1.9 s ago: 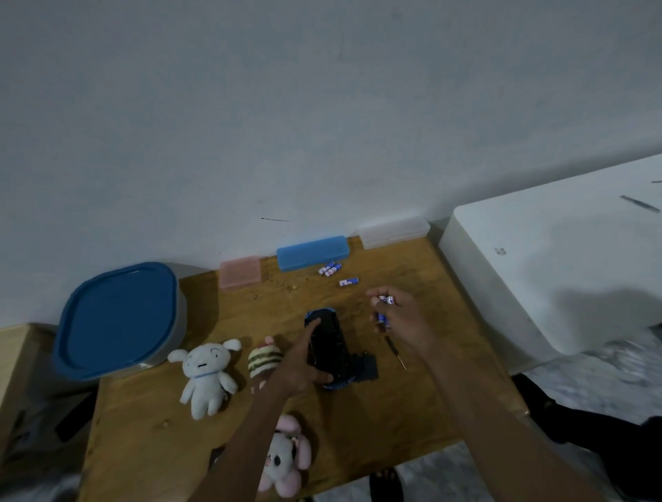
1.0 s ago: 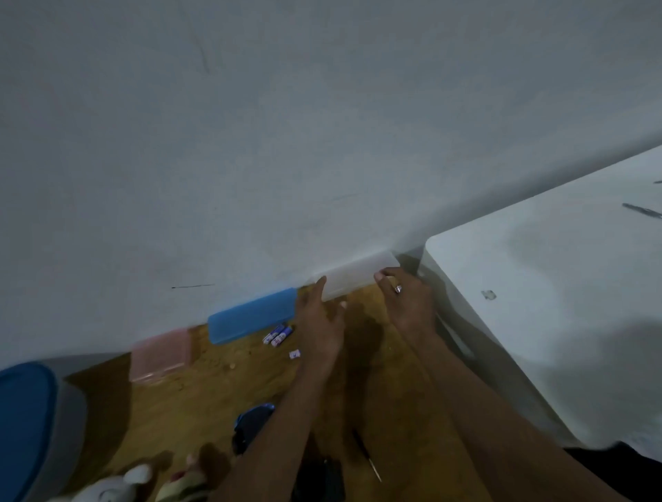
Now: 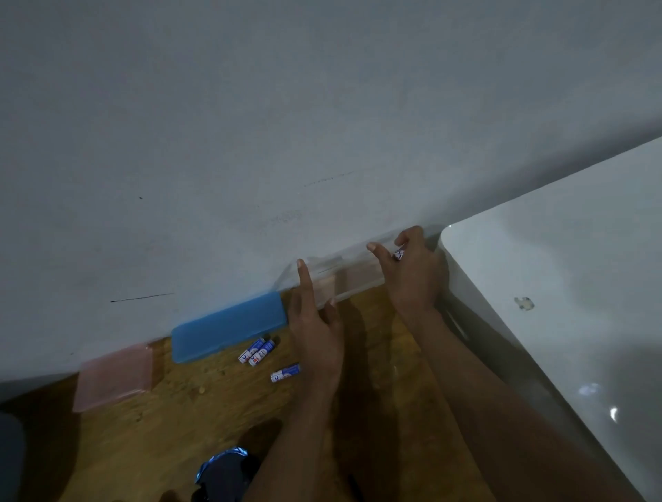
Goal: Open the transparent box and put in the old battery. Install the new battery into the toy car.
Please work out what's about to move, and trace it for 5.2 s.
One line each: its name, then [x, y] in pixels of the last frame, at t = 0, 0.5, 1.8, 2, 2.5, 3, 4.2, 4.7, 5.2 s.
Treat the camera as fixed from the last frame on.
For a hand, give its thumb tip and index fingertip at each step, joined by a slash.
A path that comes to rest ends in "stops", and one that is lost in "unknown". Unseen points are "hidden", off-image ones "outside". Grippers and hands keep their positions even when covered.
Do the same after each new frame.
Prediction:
blue toy car: [225, 480] [225, 480] [225, 480] [225, 480] [225, 480] [225, 480] [246, 488] [225, 434] [206, 444]
bunch of old batteries: [399, 254] hidden [360, 276] [360, 276] [360, 276] [360, 276] hidden hidden hidden
transparent flat box: [350, 270] [339, 271] [356, 275] [356, 274] [353, 276] [356, 288] stops
left hand: [330, 301]/[295, 262] [327, 301]/[295, 260] [325, 302]/[314, 272] [330, 296]/[319, 274] [326, 300]/[321, 274] [227, 428]/[227, 398] outside/[186, 449] outside/[172, 417] outside/[135, 424]
right hand: [377, 242]/[401, 239] [342, 258]/[357, 261] [365, 288]/[376, 270] [380, 273]/[391, 257] [373, 274]/[385, 269] [270, 379]/[263, 356] [261, 365]/[238, 349] unknown

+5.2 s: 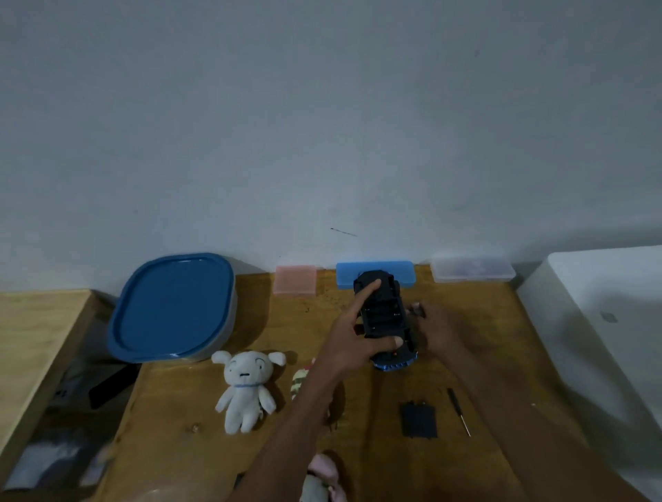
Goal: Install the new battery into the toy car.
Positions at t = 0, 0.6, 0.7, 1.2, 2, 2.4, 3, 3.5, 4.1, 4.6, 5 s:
blue toy car: [385, 320] [394, 296] [395, 296] [389, 302] [399, 301] [397, 299] [402, 300] [400, 306] [409, 320] [414, 317] [411, 303]
blue and white battery: hidden [407, 269] [401, 275] [389, 286] [394, 286] [395, 282] [397, 283] [394, 290] [400, 295] [406, 299] [405, 288]
blue and white battery: hidden [445, 260] [437, 264] [418, 281] [430, 279] [428, 276] [419, 283] [407, 300] [408, 305] [408, 310] [409, 298]
blue and white battery: hidden [455, 268] [447, 271] [426, 290] [436, 288] [445, 290] [460, 294] [436, 305] [439, 300] [442, 296] [438, 271]
left hand: [400, 340]/[381, 281] [412, 326]/[388, 253] [414, 327]/[388, 253] [414, 343]/[383, 260] [422, 341]/[392, 257] [416, 336]/[386, 254] [423, 337]/[391, 254] [407, 352]/[392, 262] [419, 361]/[406, 273] [418, 357]/[406, 271] [417, 348]/[398, 261]
right hand: [400, 312]/[399, 321] [416, 258]/[431, 269] [410, 263]/[428, 277] [398, 278]/[414, 285] [405, 277]/[422, 292] [420, 278]/[424, 283] [423, 279]/[431, 269] [407, 297]/[409, 293] [410, 311]/[393, 302] [428, 303]/[412, 293] [436, 277]/[431, 258]

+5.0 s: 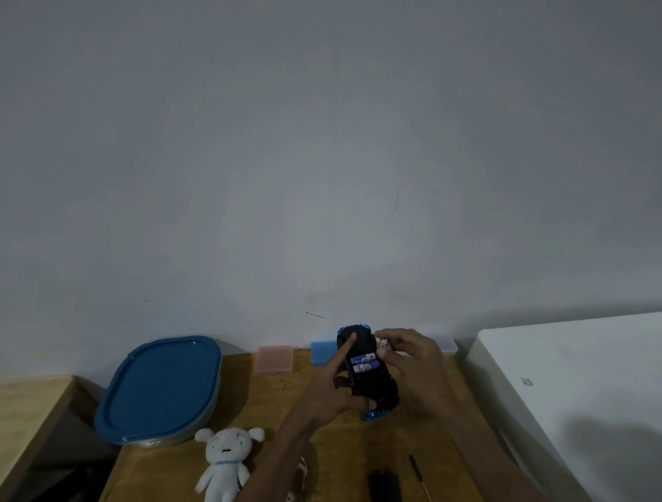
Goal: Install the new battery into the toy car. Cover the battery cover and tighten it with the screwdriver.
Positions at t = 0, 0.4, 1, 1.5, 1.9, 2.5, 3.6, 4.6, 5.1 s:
blue toy car: [367, 371] [356, 360] [349, 357] [353, 356] [354, 368] [352, 388] [343, 374] [353, 377] [363, 387]
blue and white battery: [363, 359] [354, 349] [349, 347] [350, 347] [351, 359] [349, 378] hidden hidden hidden
blue and white battery: [366, 366] [356, 357] [351, 355] [353, 354] [353, 366] [351, 385] hidden hidden hidden
blue and white battery: [384, 345] [369, 356] [353, 362] [356, 362] [356, 374] [354, 393] [341, 384] hidden hidden
black battery cover: [384, 485] [384, 485] [384, 485] [384, 485] [384, 485] [378, 485] [339, 369] [351, 377] [361, 389]
left hand: [372, 405]/[356, 337] [366, 395]/[347, 330] [361, 390]/[342, 327] [360, 391]/[342, 328] [361, 403]/[343, 340] [357, 425]/[341, 360] [342, 412]/[336, 345] [352, 415]/[351, 357] [361, 426]/[362, 367]
right hand: [382, 348]/[378, 335] [372, 352]/[379, 351] [359, 356]/[367, 360] [392, 348]/[390, 359] [384, 433]/[384, 437] [381, 479]/[383, 473] [354, 354]/[352, 350] [359, 358]/[361, 355] [368, 367]/[386, 371]

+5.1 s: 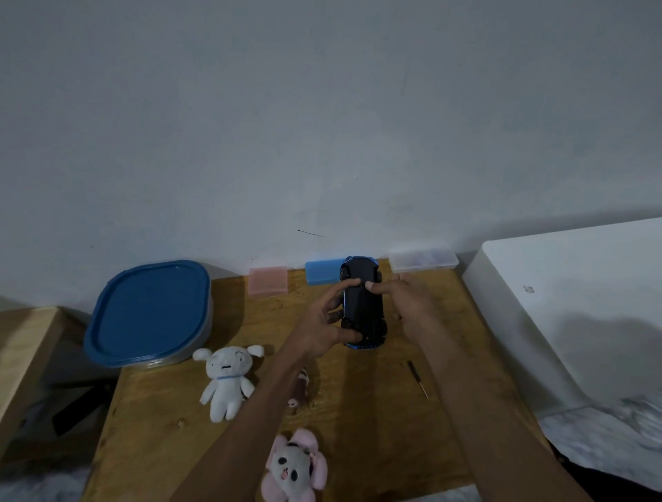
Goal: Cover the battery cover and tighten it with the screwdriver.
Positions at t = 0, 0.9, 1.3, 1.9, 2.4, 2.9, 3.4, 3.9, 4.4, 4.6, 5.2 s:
blue toy car: [363, 302] [367, 316] [361, 299] [352, 297] [352, 300] [353, 305] [357, 303] [365, 310] [367, 308] [368, 310] [364, 317]
black battery cover: [363, 303] [371, 315] [364, 299] [351, 298] [349, 301] [351, 306] [355, 304] [362, 311] [365, 311] [366, 311] [375, 315]
small black screwdriver: [418, 380] [409, 377] [402, 262] [368, 264] [363, 264] [359, 267] [368, 264] [374, 264] [376, 264] [374, 265] [420, 262]
left hand: [362, 339]/[362, 282] [367, 351]/[361, 300] [363, 334]/[355, 280] [353, 332]/[346, 277] [349, 335]/[343, 281] [350, 340]/[344, 286] [354, 339]/[349, 283] [361, 344]/[356, 288] [365, 342]/[357, 287] [368, 342]/[359, 288] [371, 327]/[368, 278]
right hand: [369, 282]/[388, 285] [406, 359]/[407, 357] [407, 256]/[412, 255] [379, 256]/[382, 253] [368, 261]/[373, 247] [364, 262]/[364, 250] [365, 261]/[376, 250] [369, 261]/[380, 250] [377, 262]/[382, 250] [377, 264]/[383, 257] [423, 247]/[437, 245]

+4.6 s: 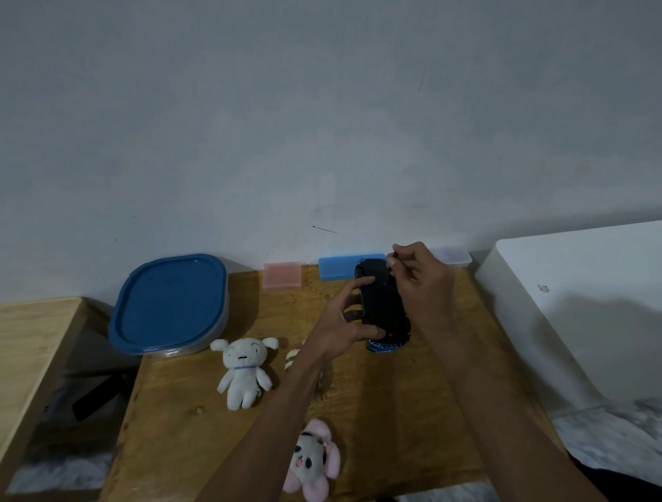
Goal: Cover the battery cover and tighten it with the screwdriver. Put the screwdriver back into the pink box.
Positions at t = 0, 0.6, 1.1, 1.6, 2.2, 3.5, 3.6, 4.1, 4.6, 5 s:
blue toy car: [383, 304] [378, 311] [378, 315] [387, 327] [393, 336] [396, 344] stops
black battery cover: [383, 303] [389, 307] [388, 309] [400, 322] hidden hidden hidden hidden hidden hidden
small black screwdriver: [392, 258] [433, 255] [448, 270] [457, 275] [463, 278] [398, 268] [377, 258] [297, 272] [296, 261] [295, 253]
left hand: [382, 334]/[374, 283] [386, 320]/[384, 272] [390, 316]/[380, 273] [388, 314]/[394, 288] [411, 327]/[401, 297] [373, 308]/[358, 294] [335, 289]/[326, 279] [274, 289]/[268, 269] [275, 287]/[270, 269] [269, 283]/[257, 251]
right hand: [393, 258]/[398, 251] [439, 243]/[453, 240] [455, 258]/[466, 255] [463, 263]/[474, 259] [472, 265]/[481, 263] [396, 270]/[391, 264] [374, 265]/[372, 260] [290, 281]/[290, 267] [292, 278]/[289, 267] [286, 256]/[296, 243]

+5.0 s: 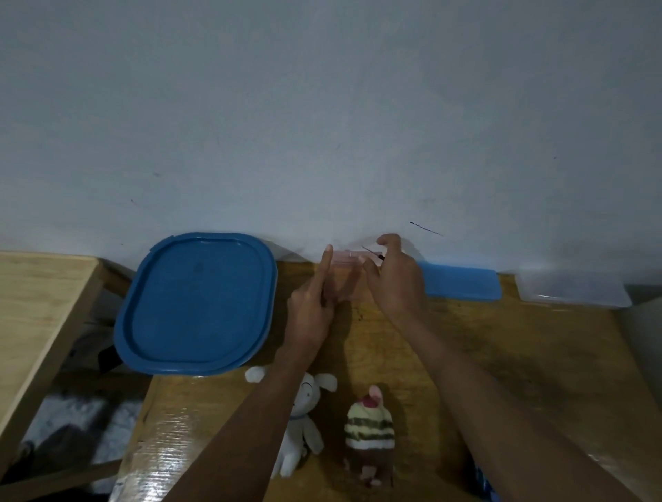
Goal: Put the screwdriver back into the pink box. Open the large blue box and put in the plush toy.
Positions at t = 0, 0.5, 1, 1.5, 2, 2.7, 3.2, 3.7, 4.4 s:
small black screwdriver: [376, 255] [359, 275] [357, 282] stops
large blue box lid: [197, 302] [197, 302] [197, 302] [197, 302] [197, 302] [197, 302] [206, 301] [209, 299] [175, 330]
left hand: [332, 290]/[323, 245] [331, 295]/[324, 237] [333, 293]/[323, 236] [335, 290]/[321, 242] [336, 291]/[335, 274] [286, 257]/[286, 234] [142, 304]/[137, 283] [126, 319]/[138, 295] [65, 359]/[81, 323]
right hand: [362, 256]/[378, 240] [358, 280]/[362, 273] [371, 270]/[378, 251] [374, 277]/[374, 266] [368, 291]/[366, 278] [317, 258]/[325, 245] [246, 315]/[259, 286] [262, 312]/[267, 276] [238, 360]/[247, 303]

